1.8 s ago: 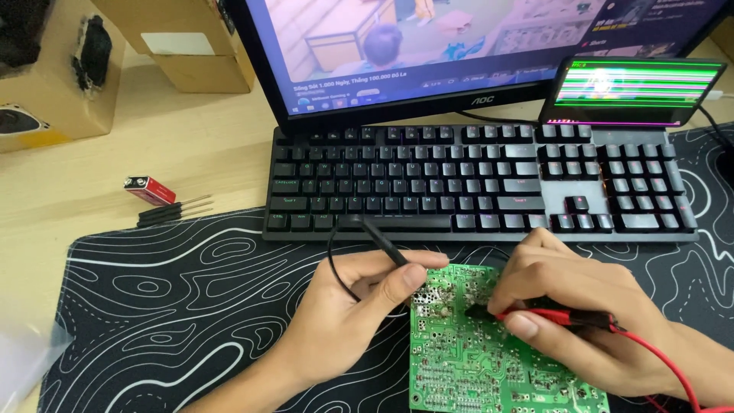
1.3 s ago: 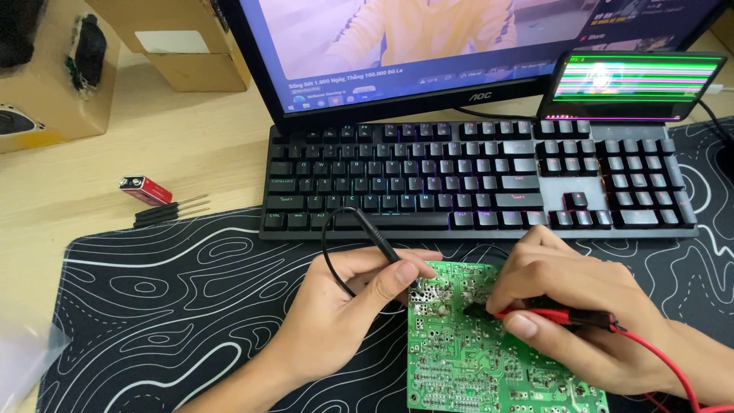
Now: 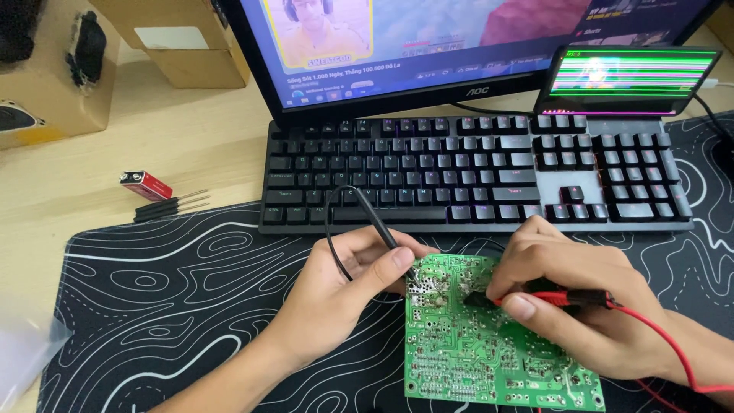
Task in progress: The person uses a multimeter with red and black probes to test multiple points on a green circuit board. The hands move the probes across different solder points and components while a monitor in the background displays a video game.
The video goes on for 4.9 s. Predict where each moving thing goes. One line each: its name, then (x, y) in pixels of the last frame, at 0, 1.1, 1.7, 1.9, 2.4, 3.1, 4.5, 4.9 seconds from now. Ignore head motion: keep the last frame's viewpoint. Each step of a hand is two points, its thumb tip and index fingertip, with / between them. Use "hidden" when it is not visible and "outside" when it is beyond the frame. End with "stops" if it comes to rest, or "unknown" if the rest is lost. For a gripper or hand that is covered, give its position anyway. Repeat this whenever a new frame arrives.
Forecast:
red multimeter probe: (542, 298) (545, 317) (546, 317) (546, 318) (545, 320) (544, 314) (560, 303) (551, 312)
left hand: (409, 254)/(426, 255) (409, 268)/(367, 206) (417, 274)/(346, 198) (404, 264)/(371, 302) (420, 272)/(405, 307) (425, 278)/(418, 245) (428, 281)/(400, 320) (427, 283)/(404, 320)
right hand: (510, 301)/(495, 302) (511, 319)/(505, 331) (515, 318)/(510, 330) (515, 323)/(509, 331) (514, 324)/(506, 333) (512, 320)/(507, 328) (533, 295)/(520, 317) (511, 311)/(517, 324)

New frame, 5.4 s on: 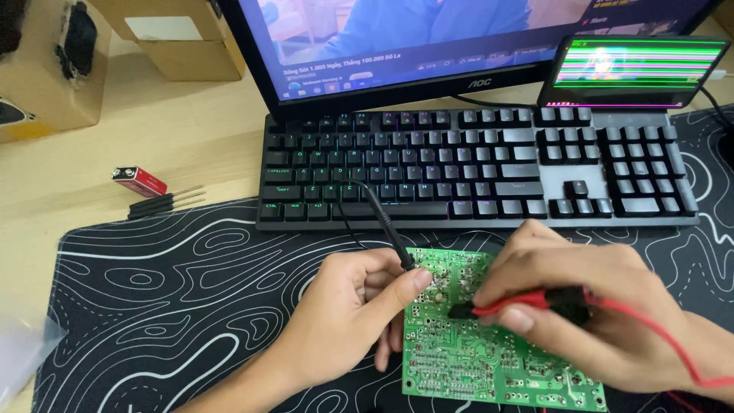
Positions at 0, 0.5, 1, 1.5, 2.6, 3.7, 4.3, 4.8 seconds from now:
black multimeter probe: (391, 231) (391, 228) (391, 231) (392, 228) (380, 230) (371, 261) (370, 251) (380, 230)
red multimeter probe: (522, 302) (504, 318) (465, 321) (503, 307) (516, 312) (558, 241) (536, 247) (537, 244)
green circuit board: (501, 326) (499, 326) (501, 331) (496, 328) (500, 330) (503, 342) (501, 334) (507, 334)
left hand: (428, 276)/(406, 313) (428, 273)/(406, 312) (428, 276)/(407, 315) (429, 274)/(405, 311) (425, 271)/(403, 306) (421, 278)/(392, 331) (419, 267)/(392, 317) (421, 257)/(398, 312)
right hand: (505, 315)/(478, 300) (484, 327)/(466, 323) (437, 337)/(448, 331) (477, 320)/(470, 320) (490, 331)/(470, 326) (523, 255)/(512, 284) (511, 256)/(495, 266) (510, 255)/(493, 265)

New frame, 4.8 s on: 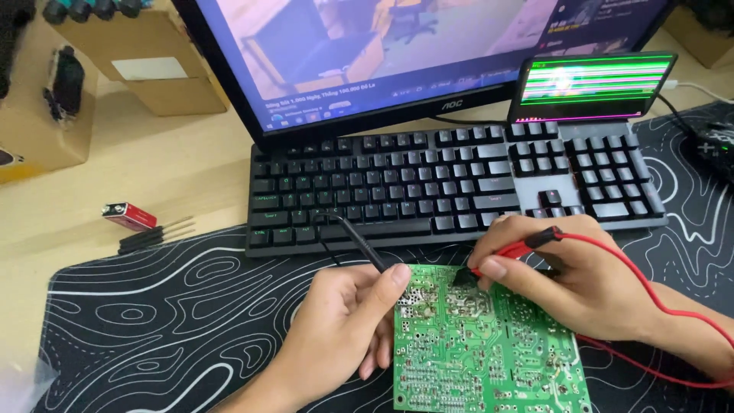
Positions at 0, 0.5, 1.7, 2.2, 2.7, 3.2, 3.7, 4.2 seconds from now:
red multimeter probe: (512, 251) (479, 250) (513, 270) (507, 279) (506, 280) (504, 279) (506, 278) (503, 296)
right hand: (487, 263)/(474, 274) (457, 275)/(459, 271) (477, 278)/(483, 286) (477, 281)/(483, 291) (477, 284)/(485, 295) (476, 283)/(477, 295) (473, 281)/(476, 292) (474, 297)/(477, 311)

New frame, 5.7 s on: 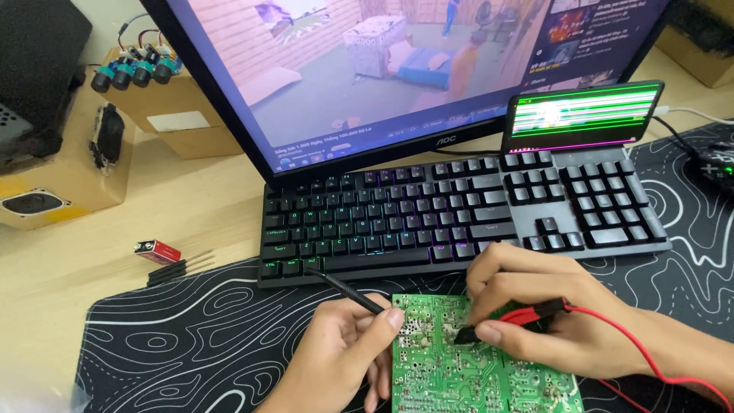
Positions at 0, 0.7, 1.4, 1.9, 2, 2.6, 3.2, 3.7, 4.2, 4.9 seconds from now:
black multimeter probe: (360, 298) (358, 303) (355, 309) (347, 319) (347, 321) (355, 321) (349, 321) stops
red multimeter probe: (516, 318) (521, 332) (515, 343) (519, 341) (521, 337) (457, 401) (477, 384) (494, 389) (489, 367) (484, 385)
green circuit board: (482, 366) (477, 381) (474, 388) (472, 393) stops
left hand: (406, 312)/(393, 353) (402, 317)/(383, 365) (399, 326)/(393, 362) (393, 334)/(383, 377) (393, 336)/(381, 377) (398, 335)/(394, 364) (393, 333)/(380, 371) (397, 332)/(380, 375) (396, 331)/(375, 374) (394, 331)/(373, 376)
right hand: (479, 328)/(471, 330) (485, 344)/(470, 346) (480, 355)/(468, 356) (480, 359)/(467, 354) (482, 354)/(471, 352) (428, 409)/(453, 402) (441, 408)/(456, 386) (453, 407)/(459, 394) (454, 393)/(458, 375) (450, 408)/(455, 381)

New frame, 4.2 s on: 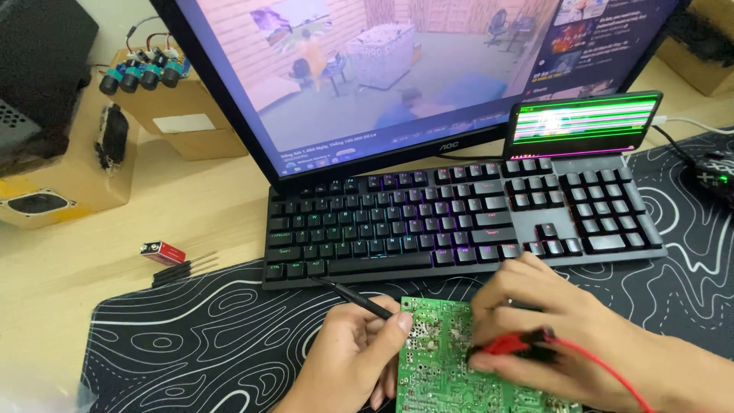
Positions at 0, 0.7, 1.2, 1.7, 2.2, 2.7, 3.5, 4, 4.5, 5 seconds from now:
red multimeter probe: (507, 344) (503, 361) (506, 365) (508, 377) (506, 365) (502, 352) (511, 362) (533, 377) (520, 363) (531, 352)
right hand: (474, 368)/(477, 352) (471, 382)/(475, 357) (472, 382)/(477, 363) (471, 387)/(478, 370) (469, 384)/(482, 367) (464, 376)/(472, 356) (473, 372)/(480, 374) (495, 380)/(504, 387) (487, 377)/(462, 359) (491, 357)/(476, 349)

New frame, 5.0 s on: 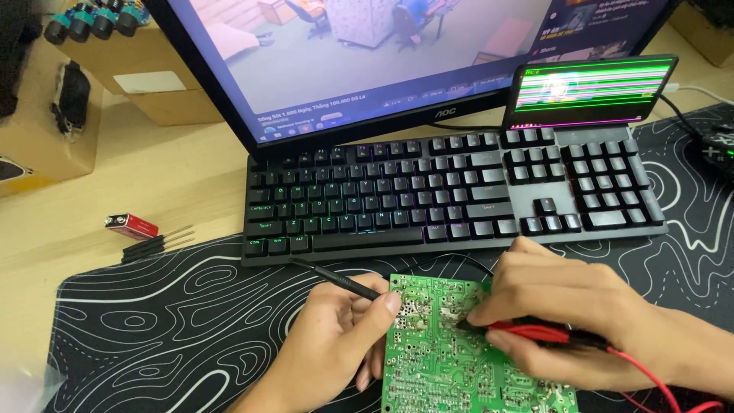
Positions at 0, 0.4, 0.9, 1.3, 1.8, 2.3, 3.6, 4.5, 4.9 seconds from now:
black multimeter probe: (350, 283) (350, 287) (349, 291) (346, 289) (342, 289) (320, 292) (313, 297) stops
red multimeter probe: (531, 332) (547, 279) (544, 272) (563, 260) (567, 266) (556, 262) (548, 264) (544, 256) (561, 240)
green circuit board: (478, 352) (478, 349) (479, 345) (479, 345) (479, 346) (463, 332) (458, 330) (455, 327) (459, 324)
left hand: (401, 298)/(390, 334) (401, 296)/(389, 333) (401, 298)/(390, 332) (399, 296)/(386, 332) (397, 298)/(388, 330) (375, 289)/(372, 325) (373, 294)/(365, 328) stops
right hand: (488, 336)/(472, 328) (502, 300)/(498, 300) (506, 291)/(494, 296) (530, 269)/(538, 292) (535, 274)/(537, 293) (514, 268)/(522, 277) (510, 280)/(514, 277) (510, 282)/(506, 266) (522, 257)/(518, 244)

